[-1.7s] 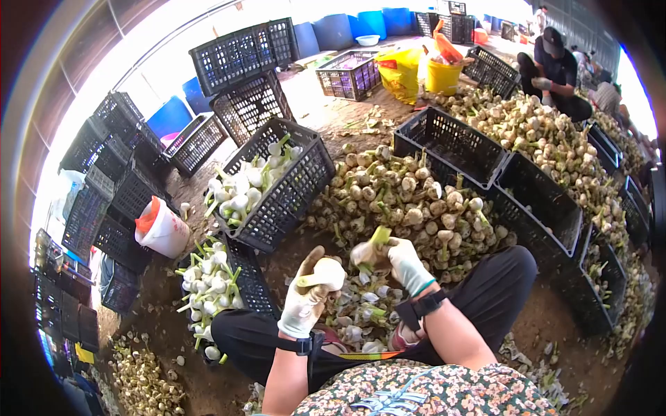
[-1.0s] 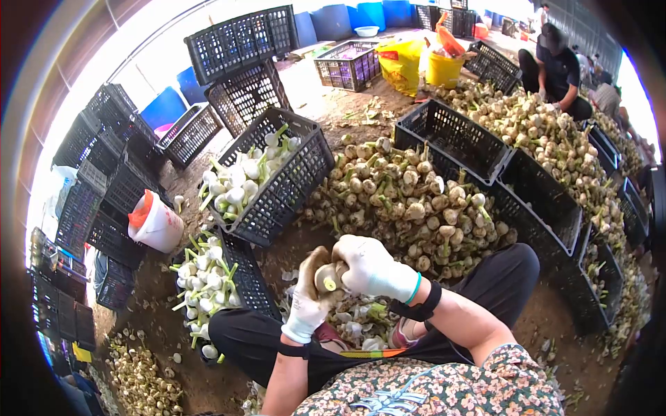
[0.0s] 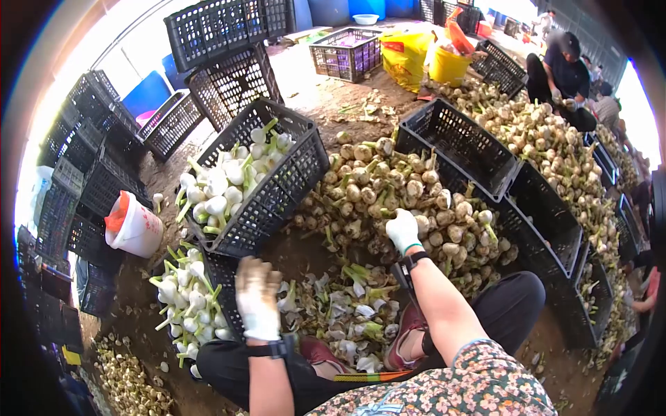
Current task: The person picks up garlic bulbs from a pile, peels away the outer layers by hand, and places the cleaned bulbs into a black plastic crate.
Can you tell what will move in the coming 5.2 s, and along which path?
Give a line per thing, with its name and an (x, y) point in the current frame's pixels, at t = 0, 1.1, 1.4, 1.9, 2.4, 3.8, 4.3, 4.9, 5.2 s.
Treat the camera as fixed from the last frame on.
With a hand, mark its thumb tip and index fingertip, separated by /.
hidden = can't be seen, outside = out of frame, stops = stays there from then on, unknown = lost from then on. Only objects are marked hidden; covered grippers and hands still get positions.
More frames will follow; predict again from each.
garlic bulb: (401, 215) (340, 303) (342, 304) (345, 305) (336, 310) (307, 309) (251, 187) hidden hidden
garlic bulb: hidden hidden hidden hidden hidden hidden (428, 219) (354, 267) (350, 290)
left hand: (255, 270)/(249, 259) (347, 318)/(323, 286) (346, 317)/(328, 296) (343, 322)/(324, 292) (350, 316)/(327, 286) (278, 307)/(287, 290) (226, 204)/(252, 192) (360, 280)/(341, 251) (360, 302)/(338, 275)
right hand: (391, 219)/(394, 212) (354, 302)/(347, 288) (371, 299)/(360, 287) (365, 297)/(358, 281) (363, 300)/(355, 291) (358, 293)/(361, 290) (415, 231)/(418, 214) (371, 271)/(369, 255) (358, 289)/(353, 273)

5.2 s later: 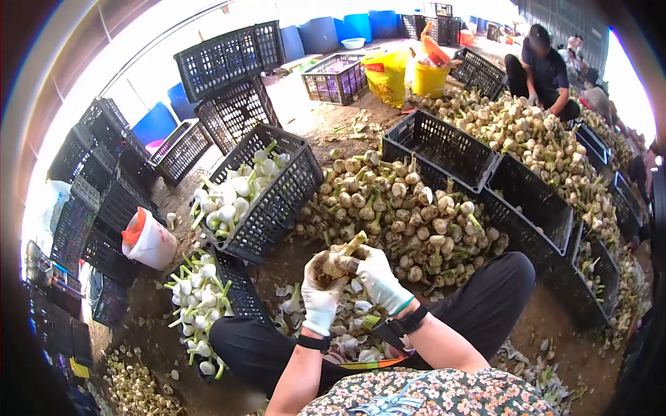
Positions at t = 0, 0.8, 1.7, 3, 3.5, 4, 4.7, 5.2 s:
garlic bulb: (335, 264) (329, 276) (321, 289) hidden hidden hidden hidden hidden
garlic bulb: hidden hidden hidden (356, 190) (306, 265) (312, 278) (327, 278) (317, 282)
left hand: (346, 276)/(325, 253) (328, 277)/(324, 259) (334, 293)/(323, 266) (209, 269)/(221, 259) (319, 274)/(296, 256) (324, 291)/(301, 265) (320, 280)/(327, 269) (327, 292)/(309, 262)
right hand: (339, 258)/(337, 249) (352, 276)/(345, 265) (335, 283)/(334, 278) (355, 196)/(355, 190) (319, 245)/(321, 243) (325, 271)/(318, 263) (342, 275)/(335, 265) (358, 260)/(360, 243)

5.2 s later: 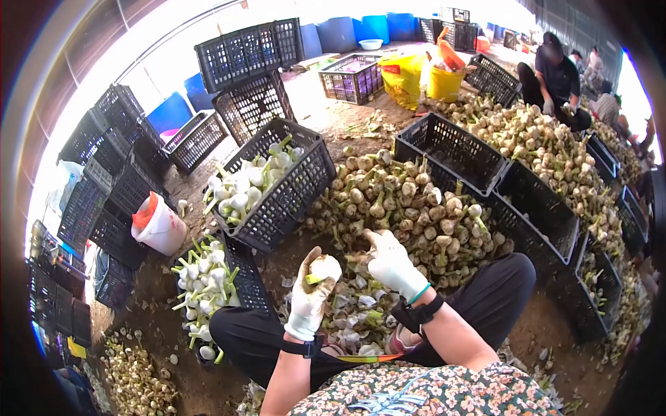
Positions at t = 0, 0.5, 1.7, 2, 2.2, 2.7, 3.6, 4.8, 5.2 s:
garlic bulb: hidden hidden (386, 193) (373, 201) (343, 226) (332, 256) (330, 272) (308, 265) (297, 247)
left hand: (333, 279)/(318, 250) (337, 284)/(320, 252) (313, 225)/(316, 221) (334, 234)/(321, 224) (346, 237)/(332, 219) (344, 268)/(323, 245) (342, 285)/(326, 254) (288, 263)/(300, 248) (277, 248)/(286, 233)
right hand: (366, 252)/(368, 235) (341, 263)/(342, 257) (378, 194)/(380, 191) (371, 207)/(375, 200) (355, 212)/(353, 207) (342, 254)/(340, 239) (364, 258)/(355, 247) (320, 269)/(318, 254) (345, 266)/(347, 261)

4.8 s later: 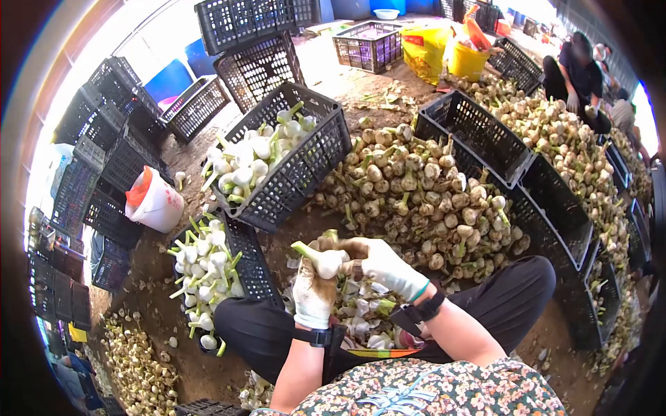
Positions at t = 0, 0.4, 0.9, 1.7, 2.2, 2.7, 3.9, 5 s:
garlic bulb: (327, 262) (313, 239) hidden hidden hidden hidden hidden hidden
garlic bulb: hidden hidden (378, 172) (340, 265) (351, 275) (351, 279) (334, 285) hidden
left hand: (304, 260)/(318, 241) (289, 240)/(300, 221) (284, 226)/(276, 217) (355, 279)/(332, 249) (344, 292)/(332, 257) (364, 287)/(341, 252) (324, 274)/(320, 257) (361, 222)/(346, 208)
right hand: (341, 268)/(337, 247) (362, 255)/(363, 249) (372, 177)/(367, 164) (354, 257)/(343, 244) (376, 277)/(366, 262) (373, 279)/(365, 272) (353, 288)/(350, 280) (393, 204)/(390, 201)

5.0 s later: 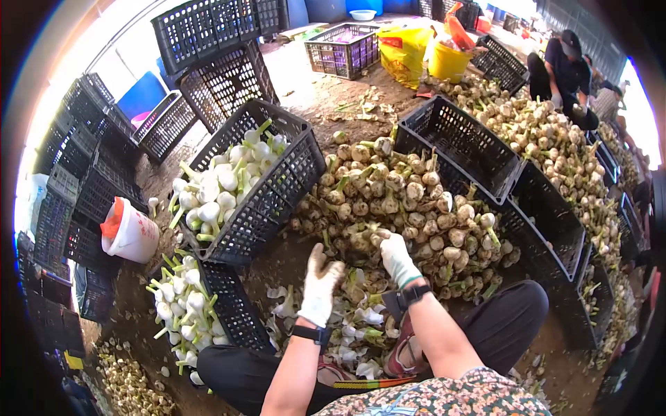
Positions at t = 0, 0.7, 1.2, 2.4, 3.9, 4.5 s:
garlic bulb: (379, 238) (328, 312) (333, 328) (332, 343) hidden hidden
garlic bulb: hidden hidden hidden hidden (322, 261) (309, 323)
left hand: (338, 263)/(321, 245) (345, 324)/(315, 296) (329, 333)/(328, 309) (342, 352)/(332, 313) (290, 285)/(292, 277) (331, 331)/(295, 305)
right hand: (373, 233)/(369, 228) (346, 314)/(335, 295) (356, 327)/(351, 310) (353, 335)/(347, 329) (324, 262)/(322, 250) (317, 325)/(309, 306)

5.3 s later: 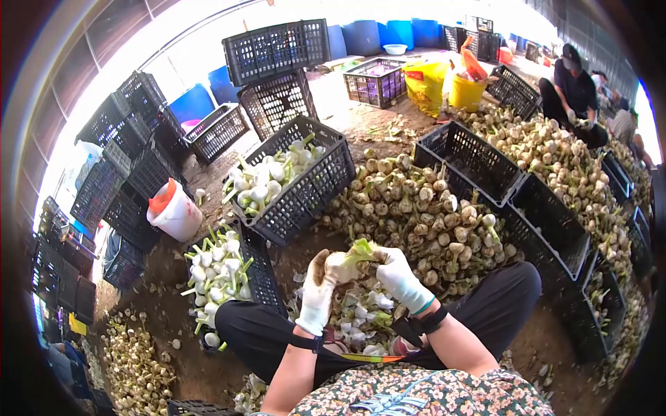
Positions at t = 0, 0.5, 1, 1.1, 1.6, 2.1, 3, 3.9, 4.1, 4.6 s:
garlic bulb: (340, 267) (331, 280) (339, 289) (340, 292) (335, 272) (326, 265) (328, 267) (286, 156) stops
garlic bulb: hidden hidden hidden hidden hidden hidden hidden (396, 174) (390, 180) (340, 231)
left hand: (341, 269)/(334, 251) (338, 291)/(324, 250) (358, 299)/(342, 254) (358, 301)/(346, 260) (336, 270)/(330, 260) (313, 252)/(314, 243) (336, 250)/(325, 242) (296, 183)/(302, 179) (324, 199)/(317, 196) (358, 247)/(337, 221)
right hand: (373, 273)/(350, 253) (376, 270)/(382, 258) (346, 289)/(354, 280) (345, 289)/(353, 278) (355, 265)/(356, 260) (352, 253)/(353, 252) (341, 248)/(342, 244) (387, 180)/(389, 180) (387, 188)/(385, 187) (345, 223)/(348, 219)

